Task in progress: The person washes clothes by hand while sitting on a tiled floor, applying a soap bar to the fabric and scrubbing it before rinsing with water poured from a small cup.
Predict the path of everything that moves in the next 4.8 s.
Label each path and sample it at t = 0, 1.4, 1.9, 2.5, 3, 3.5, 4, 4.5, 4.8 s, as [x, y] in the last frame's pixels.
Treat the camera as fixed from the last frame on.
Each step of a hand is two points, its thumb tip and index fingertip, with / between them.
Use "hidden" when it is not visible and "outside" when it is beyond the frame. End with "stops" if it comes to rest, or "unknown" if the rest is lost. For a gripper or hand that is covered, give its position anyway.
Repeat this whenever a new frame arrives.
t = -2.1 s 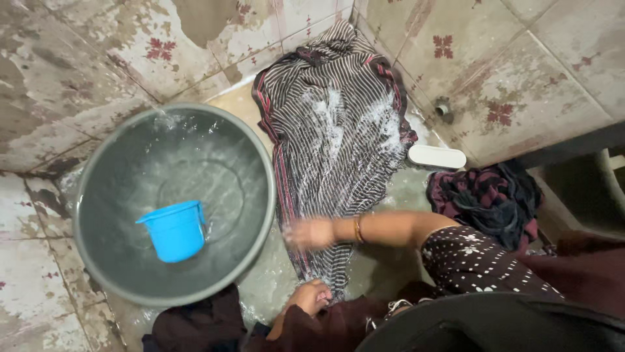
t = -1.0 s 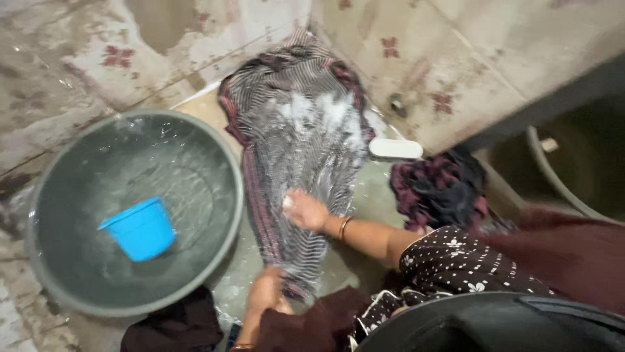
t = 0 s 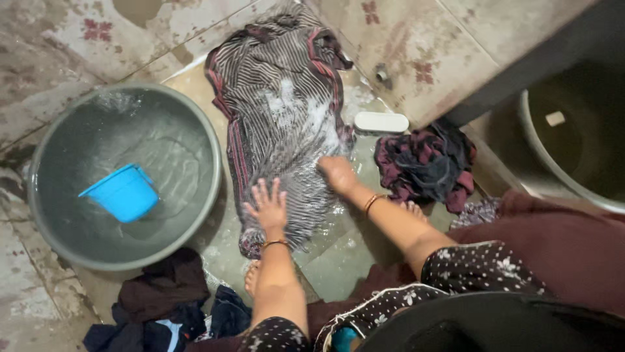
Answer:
striped garment with red trim: [281, 132] [283, 126] [281, 124] [286, 122] [286, 122] [286, 122] [288, 126] [293, 126] [293, 123]
white soap bar: hidden [319, 149] [319, 160] [345, 179] [349, 198] [346, 196] [343, 127] [350, 90] [346, 173]
left hand: [283, 196]/[276, 181] [262, 206]/[259, 189] [260, 204]/[258, 189] [361, 220]/[369, 195] [372, 244]/[385, 222] [380, 243]/[391, 228] [369, 182]/[360, 179] [394, 241]/[383, 240] [395, 245]/[386, 240]
right hand: [325, 174]/[324, 170] [316, 156]/[320, 149] [313, 167]/[317, 156] [345, 170]/[343, 162] [348, 190]/[339, 184] [343, 191]/[332, 180] [341, 137]/[338, 127] [342, 97]/[346, 88] [341, 170]/[330, 158]

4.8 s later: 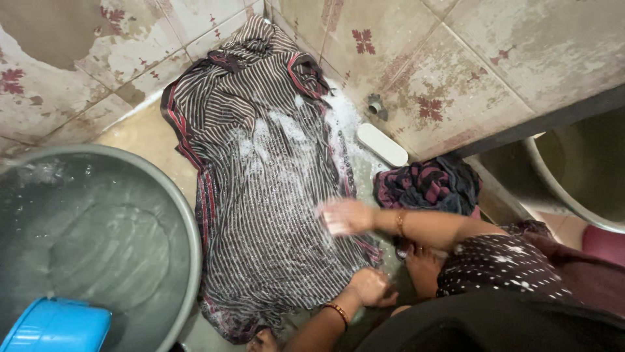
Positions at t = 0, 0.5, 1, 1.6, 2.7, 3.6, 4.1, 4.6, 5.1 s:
striped garment with red trim: [271, 181] [266, 178] [264, 182] [264, 173] [262, 149] [257, 150] [255, 156] [265, 148] [262, 147]
white soap bar: [336, 224] [324, 272] [290, 277] [309, 280] [286, 113] stops
left hand: [395, 296]/[383, 289] [396, 299]/[380, 290] [397, 295]/[383, 288] [396, 292]/[382, 284] [267, 196]/[262, 176] [264, 258]/[247, 233] [268, 288]/[262, 257] [301, 242]/[297, 215] [291, 211]/[285, 182]
right hand: [329, 219]/[316, 207] [326, 262]/[308, 257] [302, 269]/[283, 259] [313, 269]/[295, 261] [326, 199]/[323, 176] [330, 183]/[332, 158] [329, 184]/[331, 159] [331, 182]/[333, 157] [333, 182]/[336, 159]

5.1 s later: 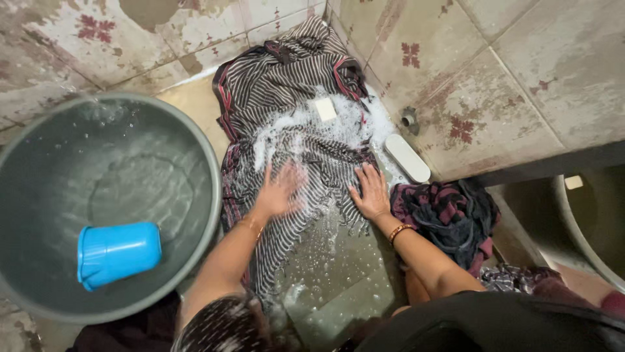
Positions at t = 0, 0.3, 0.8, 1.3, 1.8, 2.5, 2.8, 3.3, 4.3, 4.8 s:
striped garment with red trim: [293, 139] [294, 138] [292, 142] [291, 149] [294, 169] [283, 170] [286, 172] [287, 170] [295, 156] [291, 122]
left hand: [304, 206]/[305, 178] [309, 222]/[310, 196] [354, 304]/[371, 280] [339, 232]/[325, 229] [364, 306]/[349, 303] [378, 318]/[361, 308] [377, 319]/[365, 312] [372, 316]/[380, 302] [294, 157]/[278, 141] [287, 148]/[274, 130]
right hand: [350, 188]/[357, 168] [349, 189]/[357, 169] [327, 226]/[321, 202] [331, 184]/[336, 160] [341, 163]/[354, 148] [325, 252]/[316, 224] [293, 176]/[300, 150] [275, 196]/[274, 169] [351, 189]/[354, 181] [370, 187]/[374, 182]

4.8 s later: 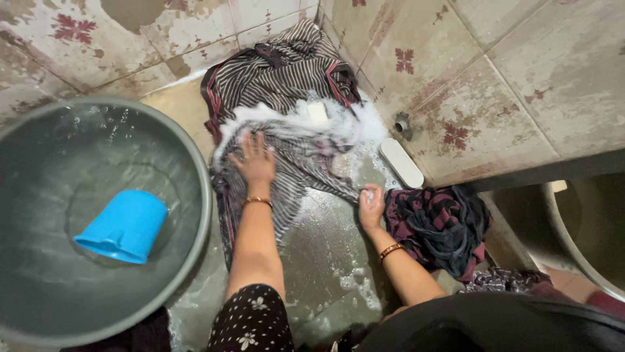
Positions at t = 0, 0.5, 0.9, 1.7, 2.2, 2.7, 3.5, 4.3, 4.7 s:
striped garment with red trim: [283, 127] [280, 125] [276, 143] [272, 170] [277, 174] [285, 169] [278, 154] [279, 128] [281, 130]
left hand: [279, 153]/[266, 135] [292, 183]/[295, 162] [358, 251]/[349, 248] [383, 321]/[369, 312] [392, 321]/[386, 308] [282, 183]/[272, 165] [260, 229]/[248, 202] [326, 251]/[304, 224] [316, 226]/[307, 220]
right hand: [363, 192]/[366, 187] [358, 194]/[361, 188] [343, 224]/[337, 211] [302, 185]/[308, 161] [279, 205]/[276, 174] [296, 187]/[301, 163] [323, 206]/[326, 177] [319, 259]/[315, 217] [315, 246]/[317, 221]

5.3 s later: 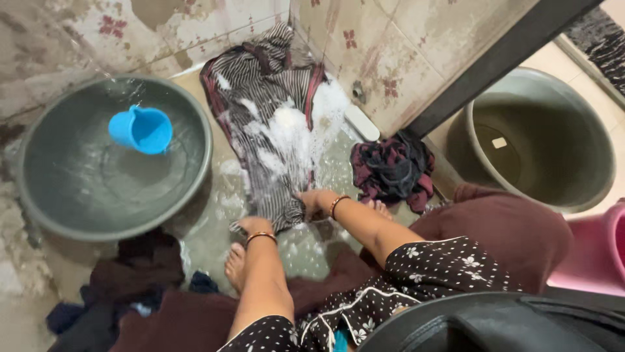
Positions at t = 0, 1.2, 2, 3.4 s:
striped garment with red trim: [269, 127] [290, 133] [289, 134] [294, 138]
left hand: [274, 227]/[264, 225] [257, 199]/[256, 196] [282, 219]/[278, 218] [295, 154]/[293, 156]
right hand: [308, 220]/[299, 199] [344, 228]/[340, 223] [341, 202]/[343, 200] [275, 183]/[274, 186]

